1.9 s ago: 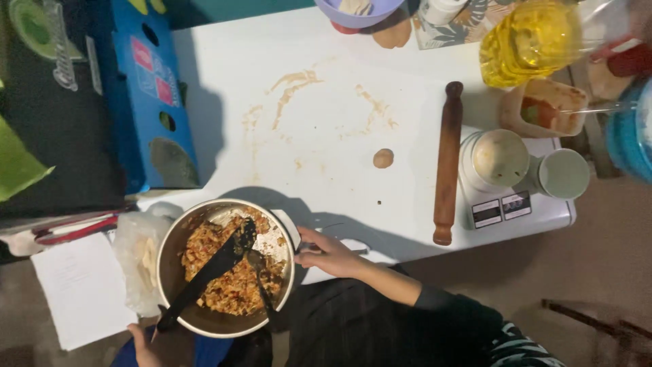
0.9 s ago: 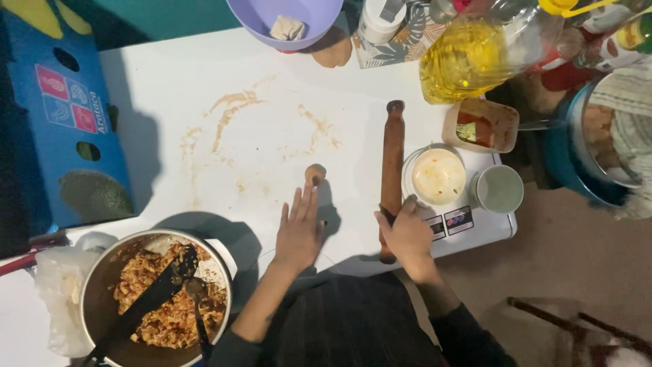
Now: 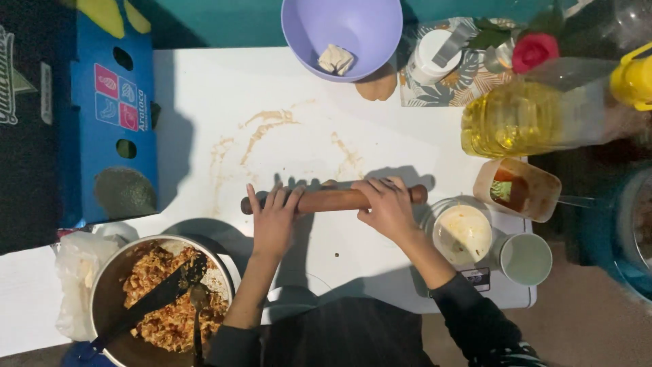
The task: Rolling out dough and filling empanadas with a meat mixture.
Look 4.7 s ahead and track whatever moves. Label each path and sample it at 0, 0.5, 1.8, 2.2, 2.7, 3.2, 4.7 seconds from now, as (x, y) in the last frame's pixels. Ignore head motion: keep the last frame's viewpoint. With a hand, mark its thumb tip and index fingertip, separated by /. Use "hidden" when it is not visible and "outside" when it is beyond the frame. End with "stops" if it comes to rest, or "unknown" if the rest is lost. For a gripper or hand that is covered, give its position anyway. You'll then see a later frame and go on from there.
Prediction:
wooden rolling pin: (334, 200) (333, 178) (334, 212) (330, 215) (330, 215) (328, 206) (324, 168)
left hand: (298, 216)/(302, 182) (307, 166)/(291, 140) (314, 223)/(295, 195) (430, 361)/(421, 330) outside (306, 207)/(304, 183) (300, 155)/(286, 127)
right hand: (363, 210)/(357, 186) (347, 172)/(361, 141) (354, 214)/(374, 182) (422, 107)/(419, 113) (382, 118)/(378, 114) (330, 179)/(330, 173) (358, 147)/(367, 124)

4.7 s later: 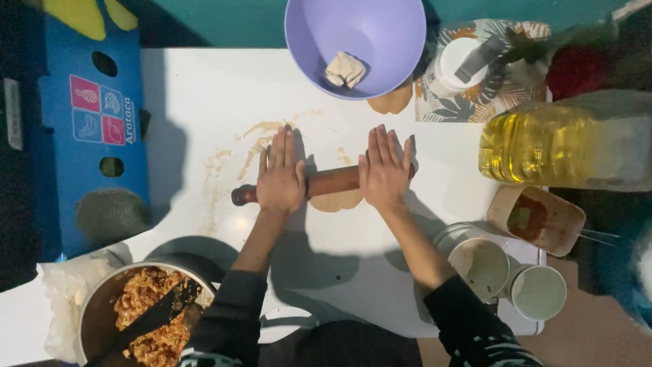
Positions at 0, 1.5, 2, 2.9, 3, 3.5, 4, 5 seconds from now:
wooden rolling pin: (326, 182) (322, 207) (323, 211) (324, 234) (329, 247) (338, 255) stops
piece of brown dough: (336, 196) (336, 196) (336, 196) (336, 196) (336, 196) (334, 193) (338, 206) (326, 187)
left hand: (301, 162)/(286, 131) (311, 203)/(295, 175) (310, 207)/(296, 178) (304, 237)/(303, 211) (308, 249)/(307, 225) (321, 211)/(311, 178) (331, 199)/(334, 193) (311, 207)/(302, 197)
right hand: (364, 155)/(376, 130) (357, 218)/(379, 187) (355, 223)/(378, 191) (361, 237)/(383, 207) (366, 215)/(381, 190) (346, 173)/(348, 163) (343, 210)/(349, 182) (345, 179)/(354, 164)

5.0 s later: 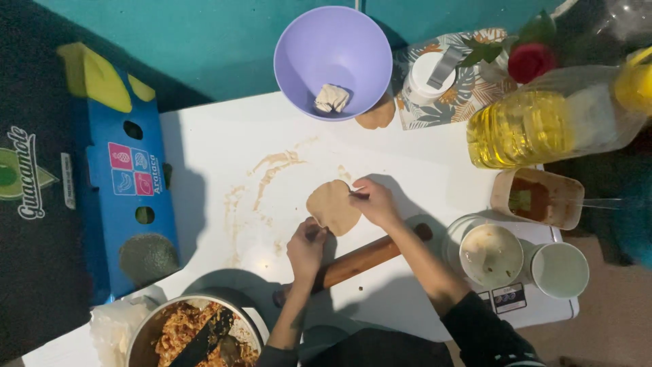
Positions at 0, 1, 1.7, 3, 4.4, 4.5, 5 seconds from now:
wooden rolling pin: (356, 263) (356, 263) (356, 263) (328, 225) (363, 200) (370, 206) (388, 202)
left hand: (323, 229)/(313, 221) (336, 226)/(325, 199) (333, 237)/(318, 210) (304, 220)/(298, 188) (310, 205)/(304, 187) (313, 203)/(307, 188) (332, 203)/(324, 202)
right hand: (350, 199)/(355, 184) (343, 194)/(349, 193) (349, 223)/(353, 193) (337, 270)/(357, 234) (375, 240)/(393, 222) (380, 243)/(397, 230) (388, 242)/(407, 235)

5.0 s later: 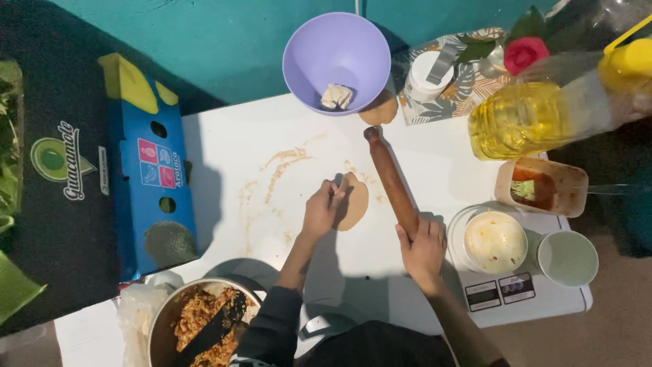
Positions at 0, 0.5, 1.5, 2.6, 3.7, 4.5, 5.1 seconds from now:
wooden rolling pin: (396, 191) (399, 176) stops
piece of brown dough: (351, 202) (348, 204) (270, 175) stops
left hand: (341, 191)/(334, 190) (350, 205)/(342, 205) (246, 207)/(228, 194) (384, 225)/(376, 202) outside outside outside
right hand: (397, 228)/(416, 221) (367, 203)/(358, 173) (290, 182)/(292, 168) outside outside outside outside

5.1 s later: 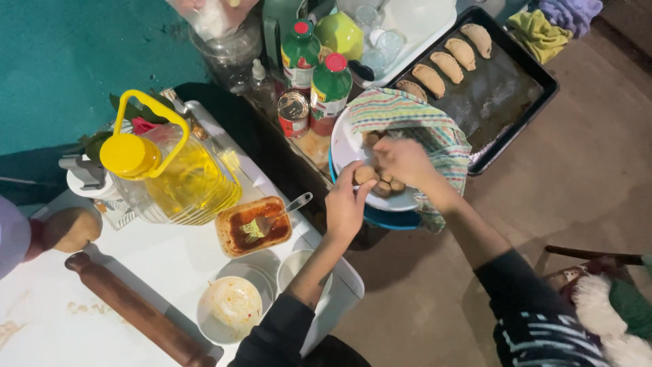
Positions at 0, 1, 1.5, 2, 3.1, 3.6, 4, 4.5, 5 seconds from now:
wooden rolling pin: (139, 317) (139, 317) (139, 317) (139, 317) (139, 317) (139, 317) (139, 317) (156, 339) (167, 325)
piece of brown dough: (365, 175) (360, 193) (337, 244) outside outside outside outside hidden hidden
small brown dough ball: hidden hidden (386, 184) (209, 347) (139, 325) stops
small brown dough ball: hidden hidden hidden outside (156, 328) stops
left hand: (373, 182)/(359, 162) (364, 200)/(362, 181) (345, 247)/(334, 227) outside outside outside unknown
right hand: (376, 157)/(375, 150) (374, 184)/(374, 171) (395, 181)/(377, 177) outside/(198, 347) outside outside outside outside outside/(173, 357)

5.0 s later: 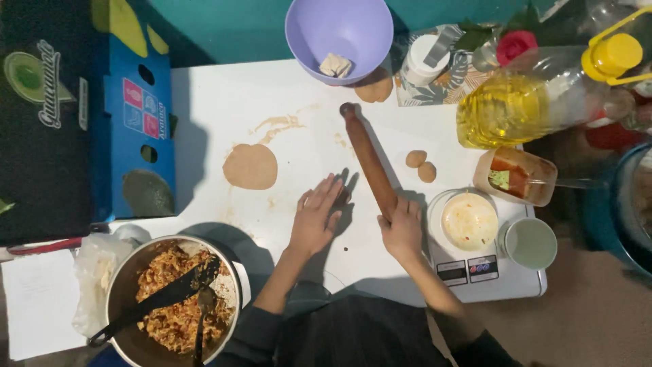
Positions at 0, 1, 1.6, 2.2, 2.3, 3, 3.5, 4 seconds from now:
wooden rolling pin: (376, 173) (327, 210) (325, 191) (332, 226) (341, 241) (332, 262) (334, 225) (322, 210)
left hand: (340, 213)/(338, 182) (302, 194)/(290, 170) (303, 171)/(286, 147) (313, 247)/(305, 225) (318, 267)/(307, 246) (313, 284)/(300, 260) (320, 231)/(299, 207) (293, 198)/(277, 175)
right hand: (379, 219)/(396, 200) (352, 188)/(357, 161) (348, 162)/(357, 137) (347, 193)/(347, 170) (338, 184)/(333, 163) (364, 210)/(372, 183) (355, 218)/(363, 181) (345, 181)/(350, 151)

